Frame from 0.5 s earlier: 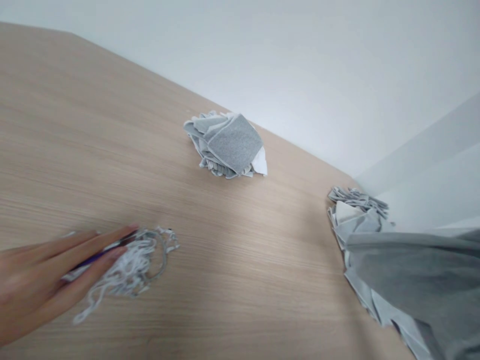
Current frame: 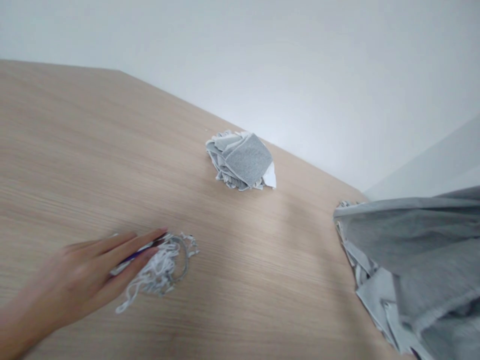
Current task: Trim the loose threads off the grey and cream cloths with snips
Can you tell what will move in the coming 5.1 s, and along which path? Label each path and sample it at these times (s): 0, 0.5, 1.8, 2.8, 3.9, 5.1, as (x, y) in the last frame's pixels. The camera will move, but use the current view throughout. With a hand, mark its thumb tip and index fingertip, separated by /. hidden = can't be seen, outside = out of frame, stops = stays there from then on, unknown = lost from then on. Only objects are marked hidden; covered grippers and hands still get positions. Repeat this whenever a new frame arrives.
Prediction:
purple-handled thread snips: (139, 253) (143, 258) (143, 251) (213, 292) (254, 307) (256, 308)
grey cloth with white edging: hidden (280, 277) (286, 267) (287, 270) (289, 266) (289, 264)
left hand: (147, 258)/(162, 233) (150, 258)/(168, 236) (154, 251)/(165, 235) (206, 300)/(235, 279) (254, 313)/(260, 292) (257, 315)/(261, 299)

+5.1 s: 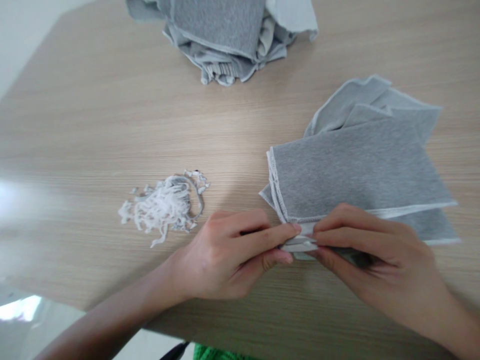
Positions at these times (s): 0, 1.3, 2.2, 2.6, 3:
left hand: (289, 257)/(297, 231) (302, 258)/(309, 233) (305, 256)/(311, 232) (305, 252)/(313, 232) (306, 256)/(310, 229)

